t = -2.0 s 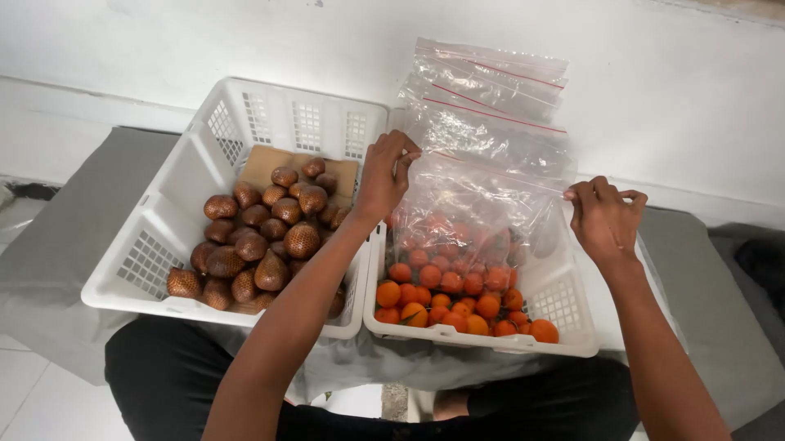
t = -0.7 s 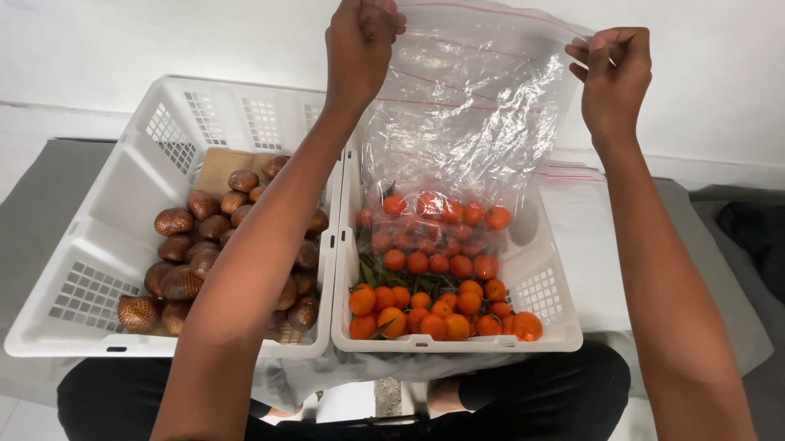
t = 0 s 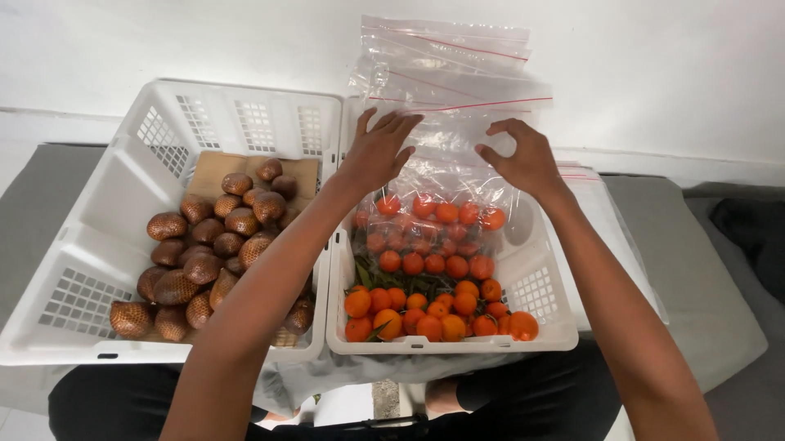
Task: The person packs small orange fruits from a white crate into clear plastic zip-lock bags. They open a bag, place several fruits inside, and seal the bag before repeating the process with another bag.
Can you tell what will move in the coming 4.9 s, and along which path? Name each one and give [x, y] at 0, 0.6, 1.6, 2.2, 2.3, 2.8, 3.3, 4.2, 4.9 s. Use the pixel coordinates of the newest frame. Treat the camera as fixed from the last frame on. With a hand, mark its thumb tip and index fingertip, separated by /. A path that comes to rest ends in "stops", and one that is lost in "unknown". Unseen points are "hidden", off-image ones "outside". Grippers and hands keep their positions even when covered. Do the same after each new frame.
clear zip-lock bag with red strip: [601, 239] [601, 239] [601, 239] [601, 239] [584, 232] [573, 245] [558, 239] hidden [461, 232]
small orange fruit: hidden hidden hidden hidden [481, 267] [452, 270] [456, 267] [463, 240] [393, 206]
left hand: [410, 148]/[420, 120] [410, 93]/[421, 54] [491, 323]/[488, 296] [471, 295]/[470, 287] [485, 283]/[481, 278] [448, 296]/[441, 280] [472, 287]/[445, 283] [498, 189]/[501, 234] [425, 189]/[414, 197]
right hand: [480, 148]/[489, 132] [490, 114]/[531, 77] [551, 277]/[592, 266] [554, 270]/[559, 262] [560, 264]/[558, 263] [565, 283]/[575, 263] [597, 279]/[609, 253] [512, 291]/[527, 303] [437, 310]/[452, 260]

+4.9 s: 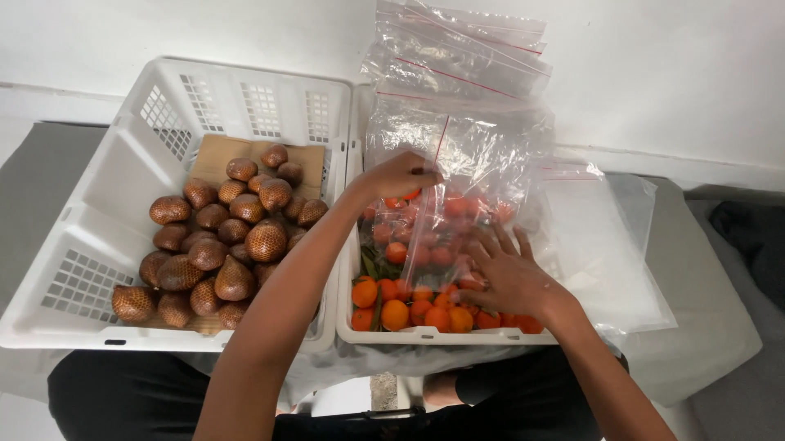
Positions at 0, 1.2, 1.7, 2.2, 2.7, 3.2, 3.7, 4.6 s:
clear zip-lock bag with red strip: [509, 220] [446, 207] [432, 220] [434, 219] [431, 222] [429, 222] [433, 219] [436, 219]
left hand: [436, 180]/[424, 188] [459, 272]/[454, 267] [449, 184]/[440, 177] [428, 167]/[440, 164] [430, 181]/[428, 179] [422, 187]/[420, 183] [422, 197]/[425, 158] [422, 196]/[427, 171]
right hand: [446, 302]/[461, 253] [514, 146]/[496, 147] [436, 182]/[446, 185] [436, 176]/[439, 179] [434, 177]/[444, 183] [440, 190]/[443, 175] [451, 188]/[458, 192] [455, 187]/[462, 190]

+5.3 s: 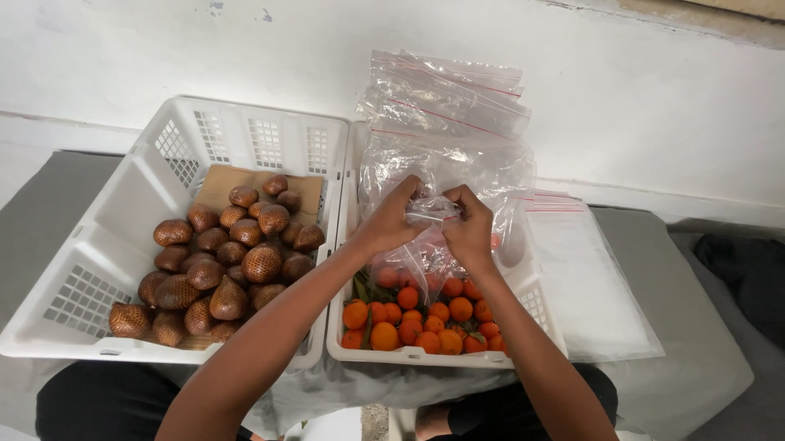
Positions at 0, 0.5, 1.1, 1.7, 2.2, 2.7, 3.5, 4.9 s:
clear zip-lock bag with red strip: [424, 243] [425, 242] [430, 236] [403, 238] [426, 229] [424, 215] [435, 222] [425, 224]
left hand: [431, 224]/[425, 200] [410, 213]/[423, 203] [407, 209]/[435, 184] [403, 211]/[419, 201] [424, 179]/[430, 188] [375, 176]/[395, 167] [400, 215]/[402, 194] [394, 214]/[395, 192]
right hand: [439, 212]/[442, 205] [449, 209]/[452, 187] [456, 204]/[468, 199] [415, 204]/[386, 191] [444, 218]/[446, 179] [465, 215]/[469, 185] [492, 218]/[491, 194] [451, 214]/[455, 197]

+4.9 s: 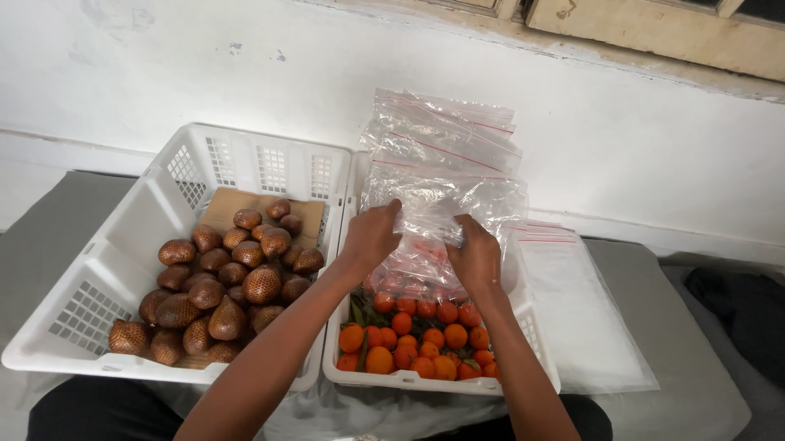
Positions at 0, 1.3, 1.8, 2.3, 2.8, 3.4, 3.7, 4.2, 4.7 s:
clear zip-lock bag with red strip: [424, 249] [431, 253] [425, 251] [431, 247] [442, 242] [437, 241] [438, 241] [431, 239] [429, 236]
left hand: [395, 239]/[396, 218] [428, 253]/[404, 226] [395, 240]/[404, 218] [395, 240]/[381, 220] [443, 244]/[414, 172] [404, 232]/[395, 217] [393, 229]/[410, 184] [381, 234]/[379, 221] [377, 219]/[380, 208]
right hand: [449, 240]/[454, 224] [469, 242]/[473, 231] [462, 254]/[468, 244] [478, 248]/[485, 235] [477, 239]/[478, 239] [488, 242]/[491, 230] [487, 241]/[490, 226] [486, 241]/[482, 228] [485, 239]/[482, 225]

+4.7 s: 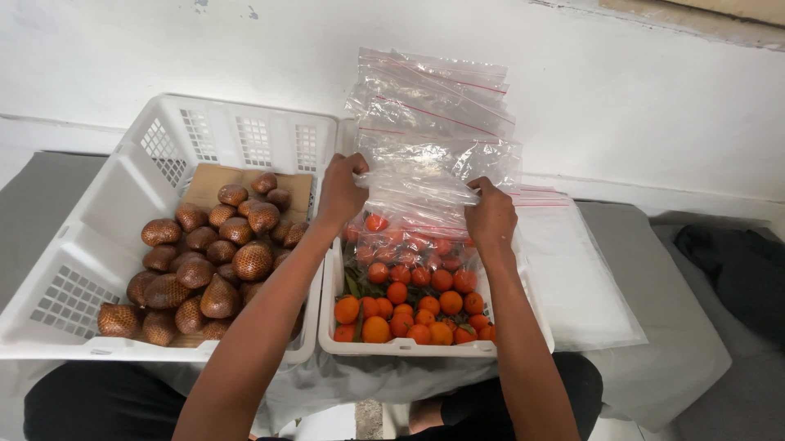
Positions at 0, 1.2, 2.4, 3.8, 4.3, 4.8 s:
clear zip-lock bag with red strip: [417, 206] [412, 217] [416, 236] [417, 246] [401, 244] [400, 255]
small orange fruit with stem: hidden hidden hidden hidden [404, 271] [410, 247]
left hand: [363, 190]/[365, 179] [360, 203]/[370, 182] [379, 238]/[395, 203] [384, 235]/[380, 232] stops
right hand: [475, 206]/[472, 192] [446, 219]/[460, 195] [436, 235]/[440, 223] [400, 302]/[383, 295] [407, 269]/[386, 266] [414, 263]/[407, 231]

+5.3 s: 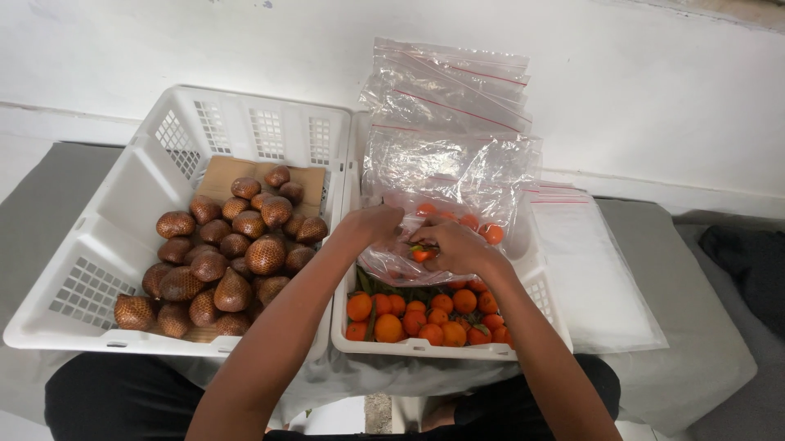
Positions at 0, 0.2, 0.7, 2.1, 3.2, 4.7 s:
clear zip-lock bag with red strip: [411, 255] [408, 255] [411, 256] [423, 255] [432, 252] [419, 271]
small orange fruit: hidden hidden hidden hidden [453, 297] [433, 289]
left hand: [399, 234]/[396, 228] [400, 243]/[396, 231] [388, 250]/[398, 231] [408, 252]/[389, 232] [408, 247]/[394, 233] [396, 251]/[394, 239]
right hand: [424, 268]/[412, 246] [416, 267]/[406, 246] [432, 271]/[426, 268] [436, 232]/[435, 240] [462, 311]/[444, 284] [431, 298]/[423, 285]

